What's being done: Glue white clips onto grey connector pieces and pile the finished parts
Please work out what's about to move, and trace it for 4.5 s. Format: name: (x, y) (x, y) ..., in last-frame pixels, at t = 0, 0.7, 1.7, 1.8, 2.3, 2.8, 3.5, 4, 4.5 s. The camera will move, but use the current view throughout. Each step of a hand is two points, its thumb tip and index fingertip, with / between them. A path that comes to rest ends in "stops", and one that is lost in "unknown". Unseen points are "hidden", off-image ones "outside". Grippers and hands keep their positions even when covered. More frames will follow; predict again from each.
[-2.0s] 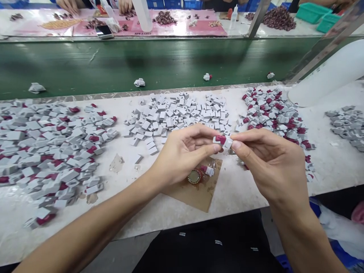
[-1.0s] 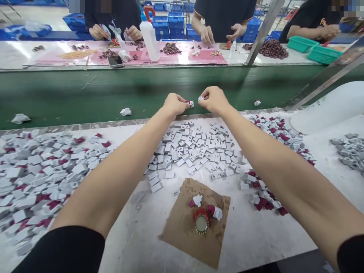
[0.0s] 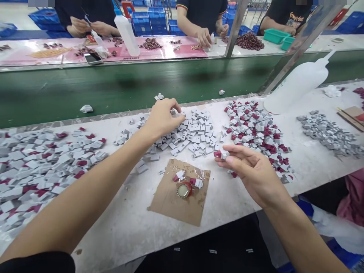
grey and maroon connector: (221, 154) (185, 198) (208, 155) (209, 155) (192, 124) (172, 96) (116, 107) stops
grey and maroon connector: (222, 93) (222, 93) (222, 93) (222, 93) (222, 93) (217, 109) (211, 131) (209, 154) (215, 155)
white clip: (182, 114) (179, 152) (205, 150) (205, 149) (188, 124) hidden hidden hidden hidden
left hand: (182, 120)/(180, 115) (186, 158)/(181, 151) (211, 155)/(210, 148) (212, 156)/(211, 149) (189, 128)/(190, 125) (175, 101)/(172, 98) (212, 134)/(214, 130) (214, 152)/(208, 152) (210, 151)/(206, 155)
right hand: (224, 155)/(223, 148) (195, 197)/(189, 199) (219, 152)/(221, 145) (217, 152)/(218, 145) (199, 123)/(194, 114) (179, 99)/(176, 95) (214, 125)/(215, 130) (210, 159)/(209, 150) (215, 155)/(211, 147)

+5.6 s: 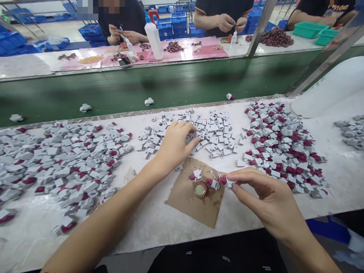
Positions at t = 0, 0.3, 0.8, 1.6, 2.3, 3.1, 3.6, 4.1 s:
grey and maroon connector: (226, 181) (216, 192) (207, 192) (239, 158) (235, 158) (175, 92) (113, 93) (113, 93)
grey and maroon connector: (230, 96) (230, 96) (230, 96) (230, 96) (230, 96) (234, 122) (236, 134) (232, 169)
white clip: hidden (194, 138) (195, 148) (221, 147) (223, 151) hidden hidden hidden
left hand: (198, 138)/(197, 136) (197, 145)/(194, 134) (203, 151)/(199, 145) (231, 152)/(229, 148) (230, 157)/(232, 154) (179, 101)/(175, 97) (195, 117)/(190, 114) (197, 120)/(196, 118)
right hand: (232, 184)/(227, 180) (223, 194)/(217, 191) (218, 193)/(210, 193) (235, 154)/(238, 147) (231, 158)/(230, 153) (184, 95)/(184, 91) (237, 133)/(236, 132) (232, 171)/(230, 166)

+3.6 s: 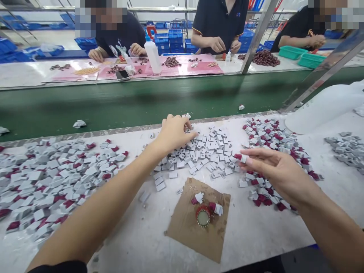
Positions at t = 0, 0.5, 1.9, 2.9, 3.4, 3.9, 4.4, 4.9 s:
grey and maroon connector: (241, 158) (252, 211) (252, 215) (223, 184) (194, 142) (184, 113) (152, 118) (107, 125)
grey and maroon connector: (242, 108) (242, 108) (242, 108) (242, 108) (242, 108) (197, 107) (254, 168) (236, 210)
white clip: hidden (200, 144) (222, 180) (216, 174) (191, 141) hidden hidden hidden
left hand: (196, 134)/(191, 132) (201, 142)/(200, 139) (229, 185)/(226, 176) (224, 177)/(224, 173) (195, 143)/(195, 141) (185, 117)/(180, 114) (197, 127)/(195, 127) (208, 155)/(200, 148)
right hand: (242, 157)/(239, 153) (240, 201)/(239, 195) (245, 190)/(245, 182) (225, 178)/(225, 173) (201, 143)/(195, 137) (196, 111)/(194, 111) (257, 170)/(254, 163) (245, 212)/(237, 205)

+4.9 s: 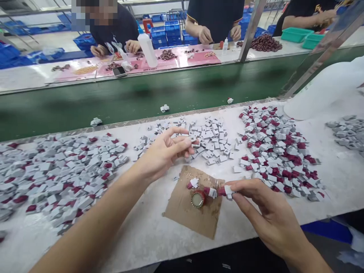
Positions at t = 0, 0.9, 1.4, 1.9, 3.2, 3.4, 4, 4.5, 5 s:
grey and maroon connector: (225, 191) (228, 200) (218, 210) (203, 206) (164, 110) (170, 104) (152, 110) (125, 120) (125, 120)
grey and maroon connector: (230, 101) (230, 101) (230, 101) (230, 101) (230, 101) (231, 116) (235, 178) (247, 197) (232, 199)
white clip: (192, 141) (164, 201) (170, 198) (187, 184) hidden hidden hidden hidden hidden
white clip: hidden hidden hidden hidden hidden hidden hidden (181, 118) (183, 184)
left hand: (197, 141)/(192, 135) (164, 205)/(167, 199) (170, 204)/(169, 199) (193, 186)/(192, 181) (166, 116)/(164, 112) (173, 110)/(170, 108) (180, 121)/(186, 120) (189, 120)/(177, 121) (189, 184)/(187, 182)
right hand: (233, 193)/(226, 186) (240, 202)/(229, 200) (231, 209)/(225, 208) (218, 200)/(211, 199) (183, 110)/(174, 103) (181, 105)/(179, 105) (239, 178)/(234, 176) (254, 202)/(244, 195) (237, 202)/(231, 195)

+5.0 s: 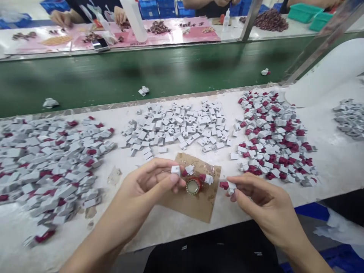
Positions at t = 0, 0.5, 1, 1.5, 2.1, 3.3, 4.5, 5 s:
grey and maroon connector: (228, 186) (191, 196) (203, 182) (203, 182) (175, 92) (94, 85) stops
grey and maroon connector: (265, 72) (265, 72) (265, 72) (265, 72) (265, 72) (238, 143) (189, 201) (206, 177)
white clip: (176, 171) (173, 173) (196, 167) (202, 171) hidden hidden hidden hidden
white clip: hidden hidden hidden hidden hidden (196, 111) (175, 164) (197, 166)
left hand: (181, 171)/(180, 169) (181, 176)/(175, 172) (203, 172)/(200, 164) (214, 176)/(212, 170) (179, 101)/(177, 98) (197, 114)/(194, 111) (183, 168)/(182, 162) (207, 172)/(205, 163)
right hand: (233, 188)/(226, 182) (206, 195)/(195, 197) (218, 171)/(217, 166) (214, 173)/(212, 171) (234, 87)/(230, 76) (235, 145)/(232, 139) (206, 196)/(196, 196) (221, 172)/(222, 165)

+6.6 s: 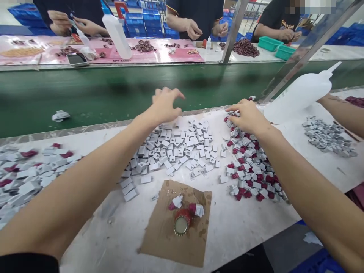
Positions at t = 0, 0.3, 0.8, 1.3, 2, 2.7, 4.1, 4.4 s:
grey and maroon connector: (153, 121) (138, 111) stops
grey and maroon connector: (227, 120) (226, 119) (225, 139) (207, 187) (192, 237) (193, 239) (168, 110) (161, 106)
grey and maroon connector: (252, 99) (252, 99) (252, 99) (252, 99) (252, 99) (252, 99) (252, 99) (184, 100)
white clip: hidden hidden (198, 141) (181, 164) (155, 202) (148, 217) hidden hidden
left hand: (180, 111)/(183, 104) (196, 128)/(201, 127) (202, 137)/(201, 134) (213, 186)/(210, 187) (159, 206)/(155, 202) (154, 220)/(155, 210) (170, 117)/(166, 112) (166, 111)/(158, 102)
right hand: (230, 117)/(225, 112) (226, 119)/(223, 121) (220, 130)/(221, 136) (212, 195)/(209, 190) (203, 240)/(192, 245) (205, 237)/(198, 241) (199, 109)/(190, 100) (193, 108)/(187, 104)

